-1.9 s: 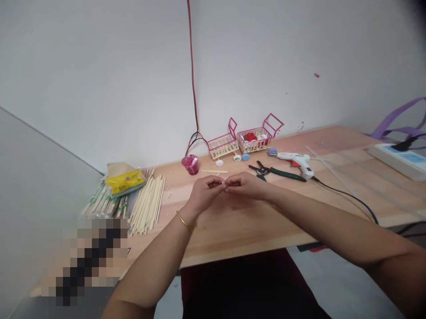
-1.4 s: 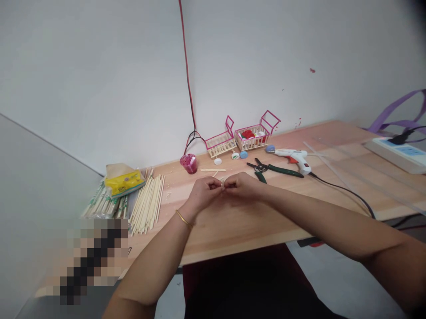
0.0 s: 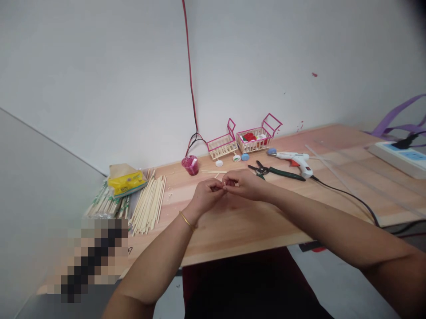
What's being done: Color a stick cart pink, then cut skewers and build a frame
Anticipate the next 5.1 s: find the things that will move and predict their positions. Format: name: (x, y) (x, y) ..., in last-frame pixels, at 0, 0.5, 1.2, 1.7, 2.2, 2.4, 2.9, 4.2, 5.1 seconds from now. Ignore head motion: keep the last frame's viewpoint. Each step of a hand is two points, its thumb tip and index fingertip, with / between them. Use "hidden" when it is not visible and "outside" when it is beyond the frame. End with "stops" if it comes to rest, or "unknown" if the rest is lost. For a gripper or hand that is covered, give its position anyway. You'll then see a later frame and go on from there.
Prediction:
green-handled cutting pliers: (268, 172) (268, 172) (268, 172) (263, 177) (251, 182) (238, 179) (231, 185) (224, 183) (234, 186)
short wooden stick piece: hidden hidden (223, 186) (221, 186) (220, 186) (221, 189) (221, 192) (205, 180) (220, 187)
short wooden stick piece: hidden hidden (223, 184) (222, 185) (222, 184) (224, 186) (224, 190) (209, 179) (221, 186)
left hand: (227, 189)/(226, 191) (227, 188)/(227, 190) (226, 187)/(226, 189) (225, 185)/(223, 186) (227, 186)/(225, 186) (230, 190)/(228, 192) (227, 190)/(225, 190) (213, 178)/(217, 181) (222, 183)/(224, 187)
right hand: (225, 188)/(225, 188) (225, 187)/(225, 188) (232, 180)/(231, 174) (261, 189)/(264, 168) (259, 190)/(251, 176) (244, 183)/(241, 171) (241, 184)/(224, 180) (230, 196)/(227, 170) (240, 199)/(240, 190)

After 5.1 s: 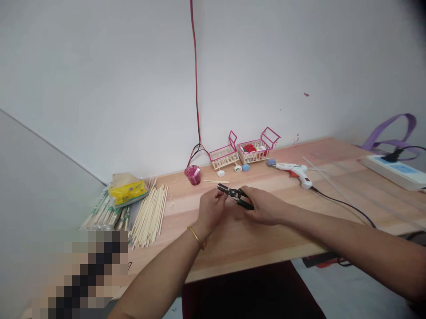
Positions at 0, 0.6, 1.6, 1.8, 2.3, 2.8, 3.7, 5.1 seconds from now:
green-handled cutting pliers: (239, 197) (240, 198) (263, 183) stops
short wooden stick piece: (225, 198) hidden (221, 189) (223, 194) (227, 194) (246, 210) stops
short wooden stick piece: (224, 197) hidden (217, 188) (219, 192) (219, 202) (207, 196) (207, 189) (215, 207)
medium wooden stick piece: hidden hidden hidden hidden (223, 206) (223, 206) (217, 198) (230, 204)
left hand: (225, 194)/(227, 197) (228, 197)/(228, 200) (222, 187)/(217, 190) (223, 189)/(218, 191) (220, 195)/(219, 194) (207, 199)/(209, 195) (211, 188)/(209, 195) (215, 201)/(213, 206)
right hand: (244, 209)/(244, 201) (247, 209)/(246, 202) (222, 195)/(222, 198) (224, 199)/(225, 202) (228, 200)/(226, 199) (229, 197)/(227, 193) (223, 192)/(221, 192) (229, 191)/(227, 186)

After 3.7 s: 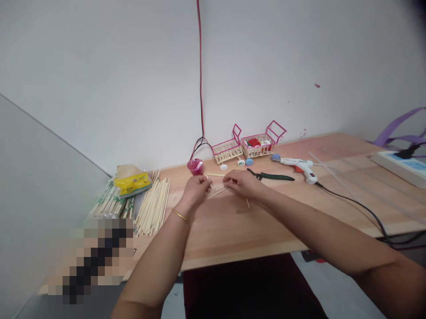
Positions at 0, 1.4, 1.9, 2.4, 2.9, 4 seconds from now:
short wooden stick piece: (210, 183) (217, 200) (217, 201) hidden hidden hidden
medium wooden stick piece: (219, 191) (232, 196) stops
medium wooden stick piece: hidden (226, 181) (224, 189) (224, 185) (225, 174) (230, 171)
left hand: (214, 181)/(211, 188) (217, 194)/(215, 199) (215, 193)/(215, 198) (219, 189)/(223, 184) (218, 186)/(220, 184) (226, 188)/(224, 179)
right hand: (225, 186)/(223, 186) (232, 185)/(229, 180) (231, 187)/(230, 188) (228, 185)/(228, 187) (235, 166)/(237, 167) (237, 174)/(237, 176)

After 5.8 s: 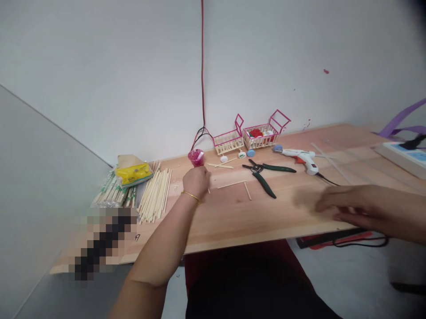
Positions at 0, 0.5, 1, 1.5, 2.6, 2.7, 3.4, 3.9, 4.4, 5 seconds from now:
short wooden stick piece: (208, 189) (207, 186) (217, 186) (220, 186) (220, 186) (220, 186) (220, 187) (221, 187) (225, 191) (236, 187)
medium wooden stick piece: (231, 184) (226, 185) (229, 179) (229, 177) (232, 178) (232, 178) (230, 177) (230, 176) (232, 176) (241, 169)
left hand: (208, 173)/(206, 178) (205, 184)/(202, 187) (215, 185)/(215, 189) (216, 183)/(215, 189) (212, 181)/(213, 185) (213, 182)/(213, 186) (215, 182)/(214, 187) (217, 184)/(214, 189) (221, 187)/(221, 192) (229, 183)/(226, 189)
right hand: (314, 211)/(307, 210) (233, 184)/(231, 186) (232, 177)/(232, 178) (231, 175)/(229, 178) (240, 161)/(235, 163) (240, 163)/(236, 164) (235, 176)/(232, 178) (234, 175)/(232, 177) (230, 174)/(226, 176) (245, 188)/(251, 187)

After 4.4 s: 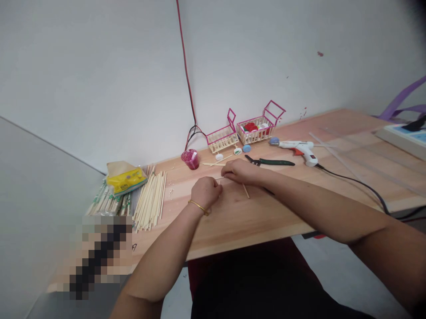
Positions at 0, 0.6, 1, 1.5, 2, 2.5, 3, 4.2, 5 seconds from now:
short wooden stick piece: (246, 191) (246, 190) (253, 188) (251, 184) (251, 185) (252, 183) stops
short wooden stick piece: (221, 193) (232, 189) (240, 186) (247, 179) (248, 186) (249, 183) (250, 180) stops
left hand: (218, 187)/(218, 193) (226, 182)/(224, 189) (235, 179)/(232, 183) (237, 174)/(236, 182) (190, 172)/(192, 177) (198, 173)/(198, 176) (175, 177)/(175, 179) (170, 182)/(164, 184) (199, 171)/(196, 171)
right hand: (226, 173)/(223, 175) (243, 187)/(249, 185) (249, 183)/(255, 185) (244, 178)/(253, 180) (245, 182)/(252, 181) (249, 177)/(255, 177) (235, 172)/(236, 171) (238, 154)/(235, 155) (246, 170)/(250, 173)

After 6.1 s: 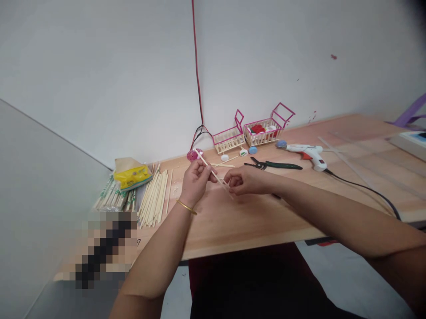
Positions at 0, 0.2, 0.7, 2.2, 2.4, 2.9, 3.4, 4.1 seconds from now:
green-handled cutting pliers: (268, 167) (268, 167) (268, 167) (268, 167) (268, 167) (268, 167) (262, 168) (275, 160)
long wooden skewer: (214, 174) (215, 172) (220, 169) (224, 164) (224, 164) (215, 160) stops
left hand: (212, 167)/(210, 168) (214, 167)/(212, 168) (226, 184)/(228, 185) (226, 176)/(227, 175) (226, 175)/(226, 176) (217, 170)/(216, 170) (218, 170)/(217, 170) (220, 170)/(221, 172)
right hand: (232, 192)/(227, 189) (227, 193)/(228, 196) (228, 189)/(230, 191) (222, 191)/(227, 193) (220, 192)/(227, 194) (227, 197)/(232, 198) (263, 180)/(270, 162) (277, 173)/(268, 156)

